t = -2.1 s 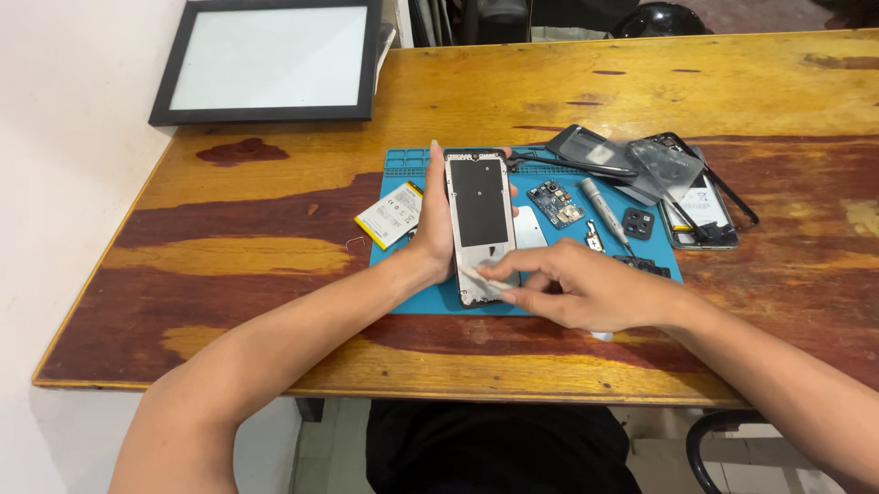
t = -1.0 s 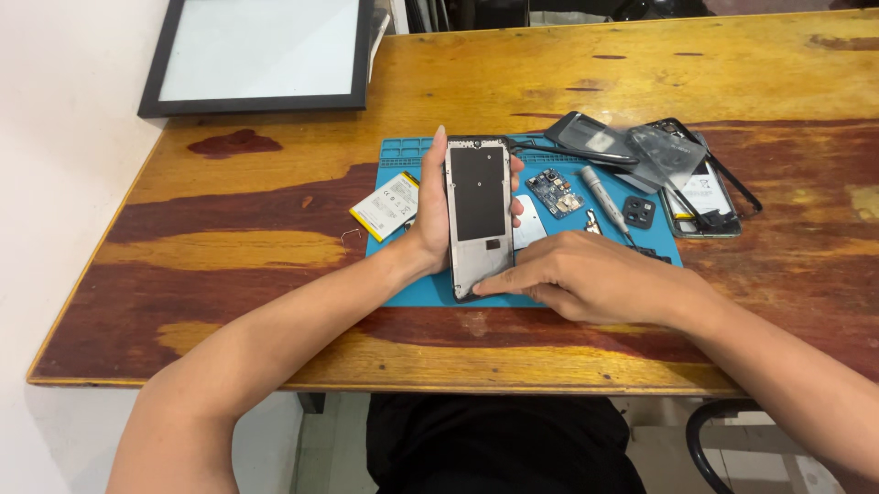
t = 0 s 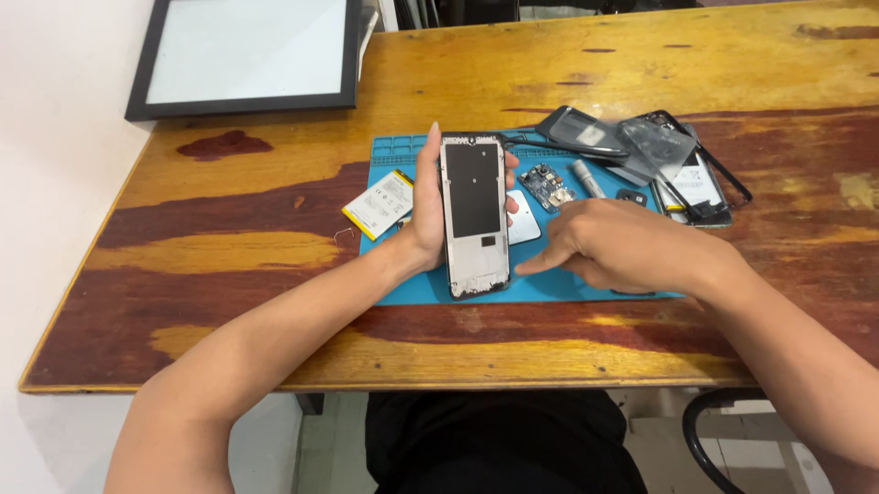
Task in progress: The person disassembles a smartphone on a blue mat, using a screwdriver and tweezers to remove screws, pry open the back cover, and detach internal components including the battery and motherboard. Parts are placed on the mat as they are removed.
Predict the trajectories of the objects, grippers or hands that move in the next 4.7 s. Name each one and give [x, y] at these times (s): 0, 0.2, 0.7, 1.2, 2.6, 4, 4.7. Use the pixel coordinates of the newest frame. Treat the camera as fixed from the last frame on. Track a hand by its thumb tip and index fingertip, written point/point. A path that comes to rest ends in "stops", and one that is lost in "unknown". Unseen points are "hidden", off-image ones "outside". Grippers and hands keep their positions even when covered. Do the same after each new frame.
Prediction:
smartphone mid-frame chassis: [475, 215] [481, 213] [487, 212] [478, 206] [500, 219] [493, 230] [491, 226]
metal pry tool: hidden hidden [603, 137] [570, 180] [590, 152] [584, 173] [561, 201]
left hand: [430, 121]/[513, 161] [439, 125]/[515, 162] [446, 136]/[522, 163] [440, 121]/[528, 149] [474, 144]/[527, 175] [474, 149]/[519, 190] [472, 148]/[513, 191]
right hand: [577, 266]/[512, 268] [579, 256]/[519, 264] [574, 145]/[571, 138] [545, 179]/[539, 150] [567, 144]/[564, 147] [564, 161]/[542, 188] [546, 209]/[527, 215]

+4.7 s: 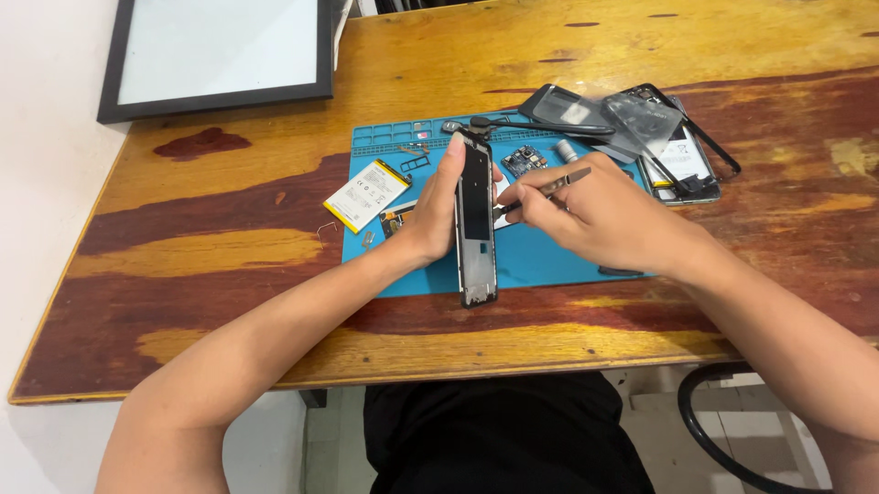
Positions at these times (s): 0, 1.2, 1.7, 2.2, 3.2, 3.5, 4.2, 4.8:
metal pry tool: [545, 189] [554, 200] [561, 188] [542, 217] [569, 240] [569, 240] [564, 235] [559, 232]
right hand: [530, 198]/[511, 205] [532, 205]/[507, 225] [540, 189]/[531, 225] [521, 219]/[518, 253] [535, 294]/[532, 291] [535, 296]/[532, 296] [522, 287]/[531, 294] [521, 283]/[525, 290]

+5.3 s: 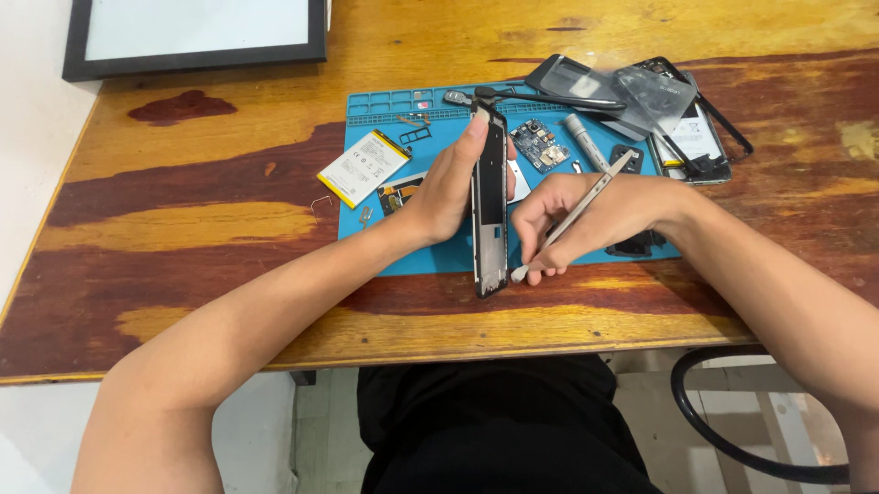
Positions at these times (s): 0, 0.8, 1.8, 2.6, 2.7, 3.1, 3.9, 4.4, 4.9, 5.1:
metal pry tool: [574, 215] [572, 215] [564, 209] [561, 163] [569, 156] [628, 81] [620, 75] [602, 87] stops
right hand: [538, 268]/[535, 267] [534, 266]/[532, 268] [516, 250]/[525, 266] [549, 189]/[529, 194] [549, 180]/[536, 183] [587, 89]/[581, 86] [583, 83]/[574, 86] [562, 96]/[568, 105] stops

